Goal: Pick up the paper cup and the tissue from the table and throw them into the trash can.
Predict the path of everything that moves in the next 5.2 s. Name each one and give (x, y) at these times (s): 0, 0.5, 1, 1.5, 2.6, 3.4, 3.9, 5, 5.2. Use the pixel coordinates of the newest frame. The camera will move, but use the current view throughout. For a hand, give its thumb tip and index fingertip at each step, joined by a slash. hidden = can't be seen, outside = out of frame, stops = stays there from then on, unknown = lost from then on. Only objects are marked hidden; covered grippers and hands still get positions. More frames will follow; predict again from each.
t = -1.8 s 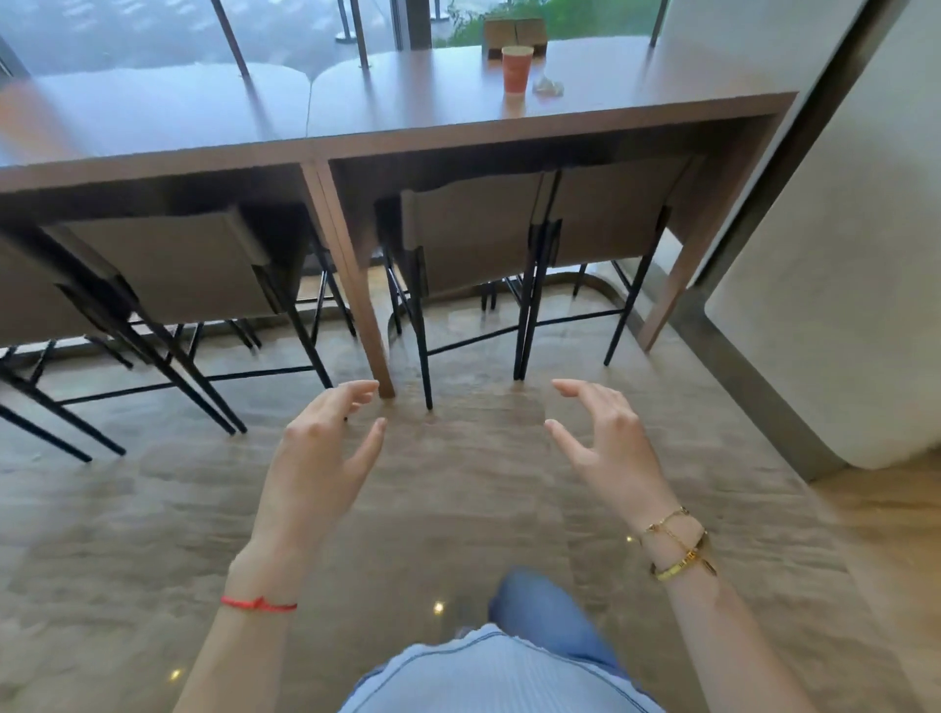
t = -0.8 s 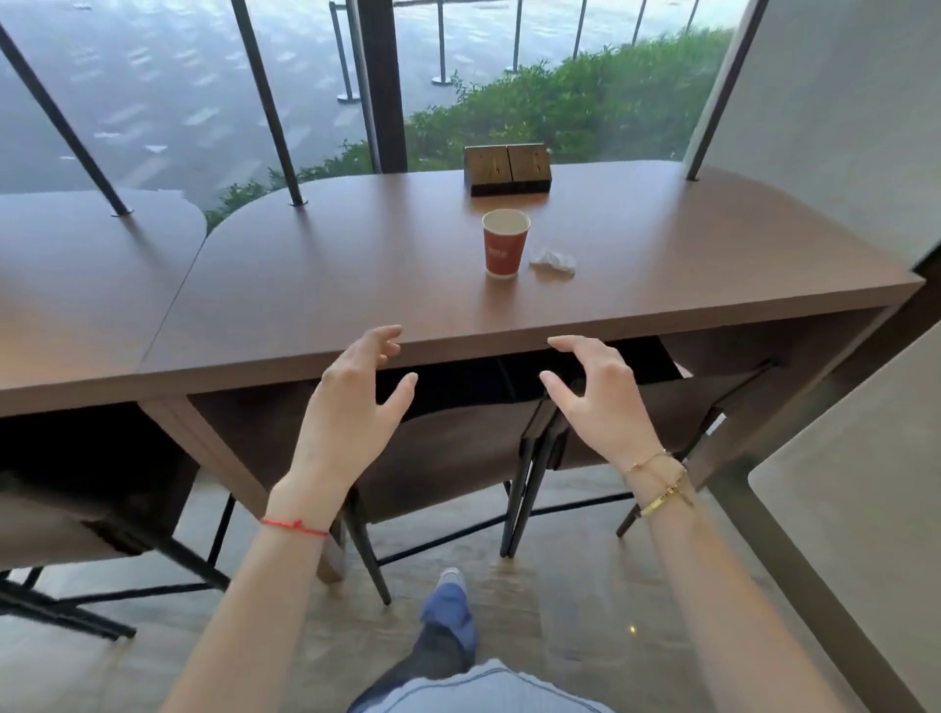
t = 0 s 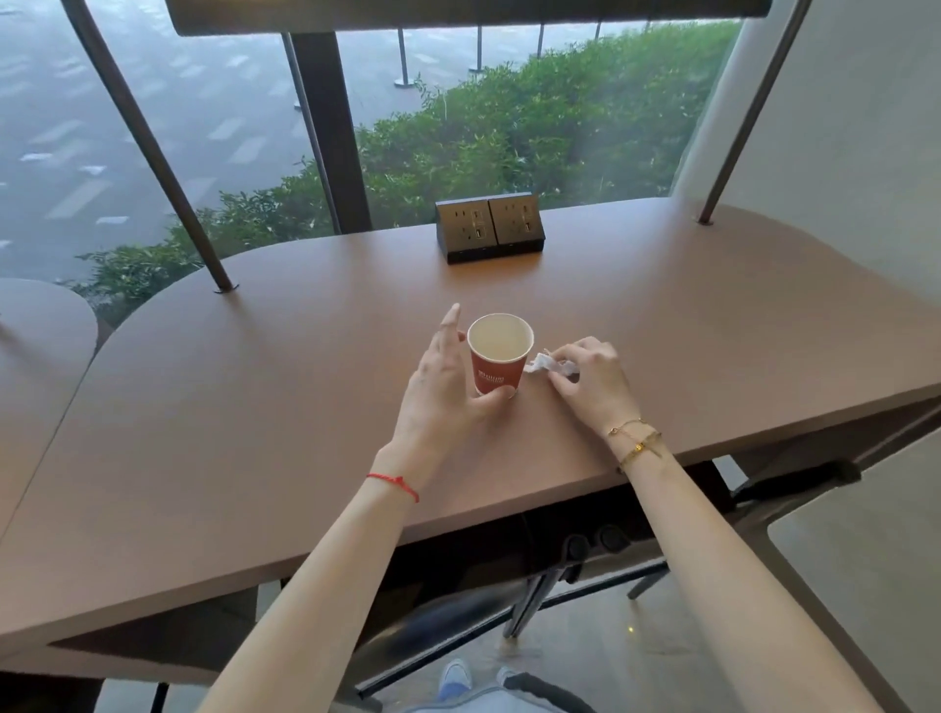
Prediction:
red paper cup: (498, 353) (498, 356) (548, 453) outside hidden hidden hidden hidden hidden
crumpled white tissue: (553, 365) (565, 381) (676, 519) outside hidden hidden hidden hidden hidden
left hand: (513, 390)/(453, 304) (519, 385)/(485, 334) (567, 508)/(536, 434) outside unknown
right hand: (551, 370)/(552, 367) (579, 383)/(584, 390) (687, 528)/(694, 537) outside unknown

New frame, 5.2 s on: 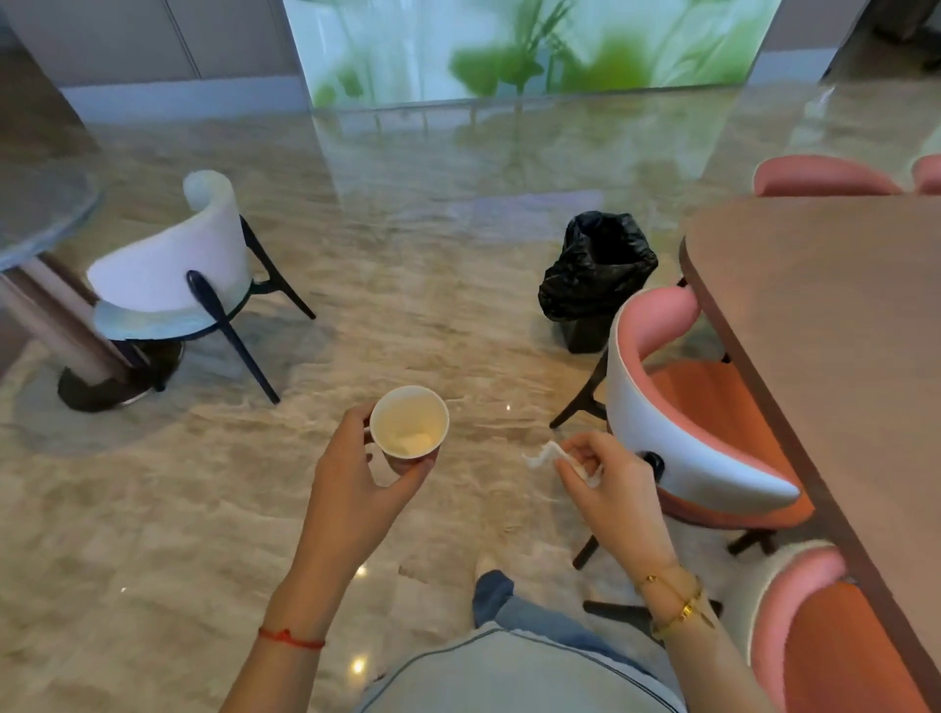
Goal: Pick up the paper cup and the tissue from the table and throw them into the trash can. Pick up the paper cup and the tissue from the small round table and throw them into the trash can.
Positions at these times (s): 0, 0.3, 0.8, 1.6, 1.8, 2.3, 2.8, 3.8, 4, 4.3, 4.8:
red paper cup: (409, 426) (448, 222) (493, 118) (603, 118) (614, 125) (617, 154) (619, 129) hidden hidden hidden hidden
crumpled white tissue: (550, 454) (535, 277) (548, 179) (628, 148) (637, 151) (627, 166) hidden hidden hidden hidden hidden
left hand: (435, 462)/(395, 407) (463, 271)/(434, 236) (499, 159)/(485, 133) (607, 139)/(597, 127) (616, 144)/(610, 132) (609, 164)/(601, 157) (581, 114)/(578, 110) (392, 142)/(375, 136) (345, 156)/(325, 150) (289, 180)/(266, 179) (91, 176)/(60, 175)
right hand: (557, 463)/(560, 451) (540, 285)/(542, 274) (552, 182)/(554, 178) (632, 146)/(633, 152) (639, 148)/(641, 154) (639, 166)/(641, 170) (637, 120)/(639, 116) (427, 120)/(415, 113) (374, 124)/(359, 118) (303, 147)/(284, 142) (121, 150)/(100, 146)

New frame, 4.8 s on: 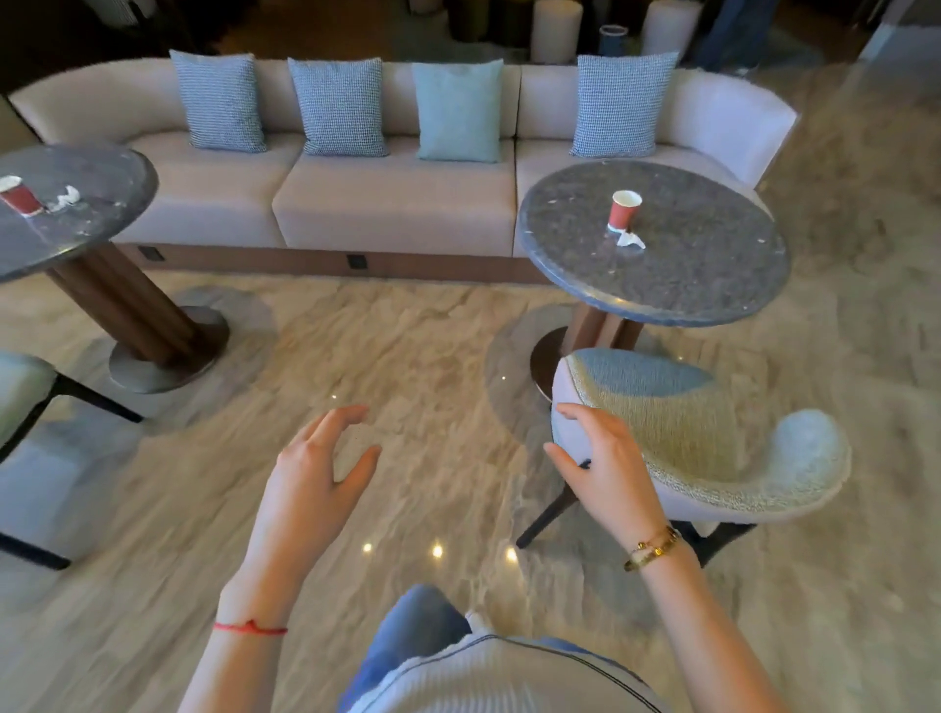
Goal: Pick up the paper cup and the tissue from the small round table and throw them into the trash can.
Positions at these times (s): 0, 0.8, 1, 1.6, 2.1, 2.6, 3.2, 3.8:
red paper cup: (623, 210) (623, 210) (623, 210) (623, 210) (623, 211) (617, 198) (574, 176) (549, 229)
crumpled white tissue: (629, 240) (629, 240) (629, 240) (629, 240) (626, 239) (642, 228) (624, 213) (537, 293)
left hand: (376, 456)/(366, 417) (484, 175)/(486, 147) (526, 167)/(534, 139) (609, 190)/(612, 166) (618, 211)/(624, 189) (615, 197)/(622, 179) (569, 179)/(581, 152) (530, 231)/(567, 208)
right hand: (547, 445)/(556, 409) (569, 221)/(582, 208) (592, 217)/(608, 208) (631, 224)/(640, 220) (624, 241)/(632, 236) (642, 229)/(645, 226) (620, 213)/(631, 208) (529, 292)/(543, 288)

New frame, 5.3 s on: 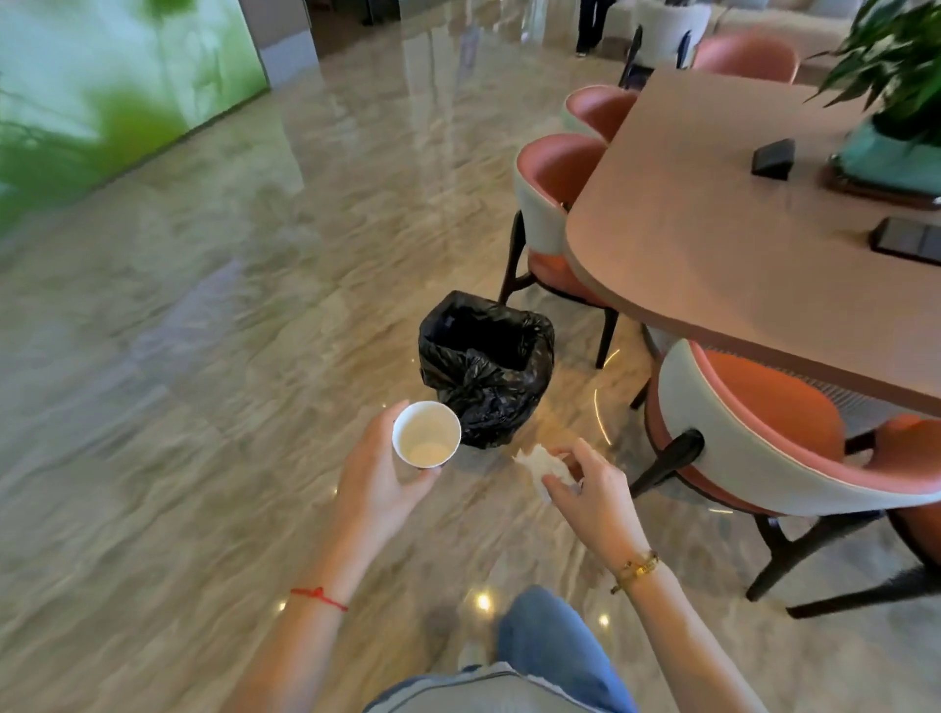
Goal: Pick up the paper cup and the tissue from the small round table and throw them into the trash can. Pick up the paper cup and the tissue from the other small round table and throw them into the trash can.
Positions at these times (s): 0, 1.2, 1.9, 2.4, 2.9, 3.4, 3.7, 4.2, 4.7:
red paper cup: (426, 435) (478, 263) (480, 228) hidden hidden hidden hidden hidden hidden
crumpled white tissue: (544, 466) (492, 269) hidden hidden hidden hidden hidden hidden hidden
left hand: (440, 468)/(411, 406) (469, 261)/(452, 246) (456, 218)/(452, 207) (494, 251)/(509, 238) (595, 357)/(627, 348) (859, 693)/(940, 709) outside unknown
right hand: (546, 479)/(549, 455) (516, 260)/(518, 259) (542, 227)/(546, 216) (566, 303)/(589, 295) (607, 475)/(652, 486) outside outside unknown

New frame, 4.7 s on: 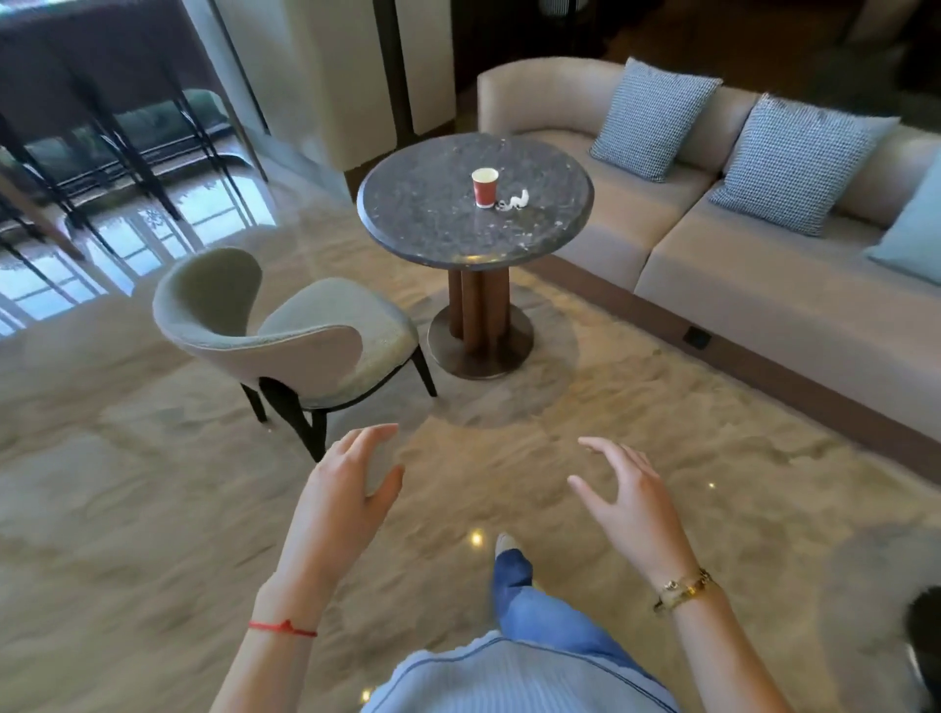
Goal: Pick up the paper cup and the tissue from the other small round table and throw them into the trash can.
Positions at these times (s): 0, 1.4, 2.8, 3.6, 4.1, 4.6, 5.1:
red paper cup: (485, 187) (485, 187) (460, 164) (367, 317) (362, 613) outside hidden
crumpled white tissue: (515, 201) (518, 194) (503, 173) (382, 269) (279, 489) outside hidden
left hand: (400, 470)/(396, 427) (483, 174)/(470, 154) (475, 165)/(446, 145) (395, 312)/(336, 305) (384, 570)/(331, 656) outside unknown
right hand: (572, 482)/(576, 445) (519, 184)/(522, 178) (505, 156)/(501, 150) (381, 249)/(378, 242) (282, 474)/(264, 471) outside unknown

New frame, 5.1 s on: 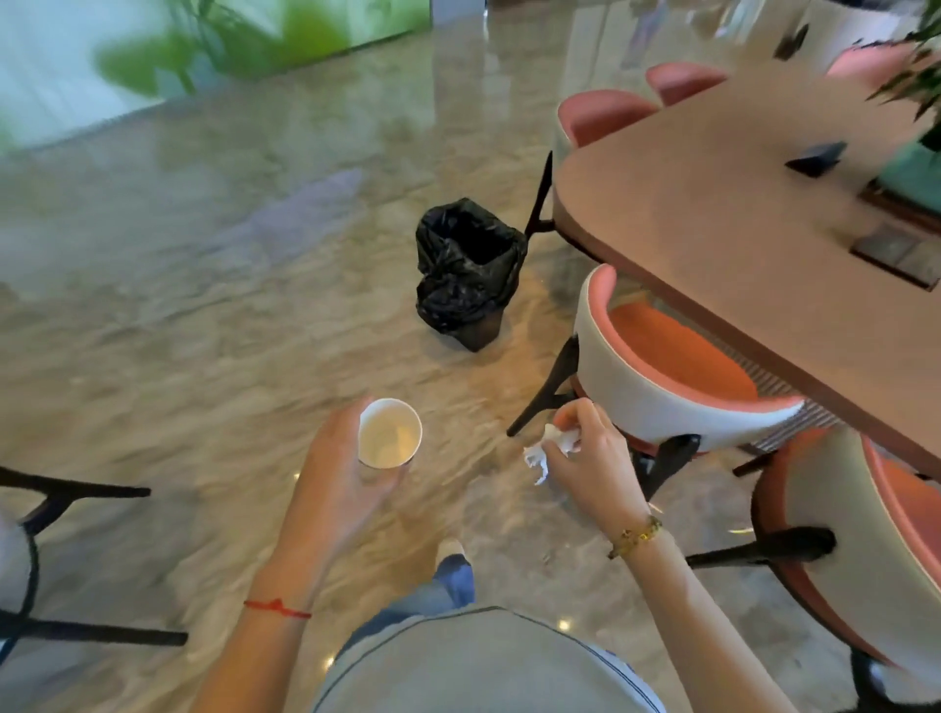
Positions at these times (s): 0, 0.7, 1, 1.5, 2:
red paper cup: (387, 434) (438, 179) (446, 138) (450, 134) (450, 122)
crumpled white tissue: (550, 448) (513, 212) (505, 165) (483, 155) hidden
left hand: (407, 469)/(378, 399) (450, 203)/(430, 168) (459, 157)/(437, 133) (456, 149)/(447, 132) (440, 114)/(440, 108)
right hand: (547, 443)/(560, 429) (517, 209)/(522, 201) (508, 159)/(510, 154) (485, 151)/(489, 149) (487, 122)/(491, 120)

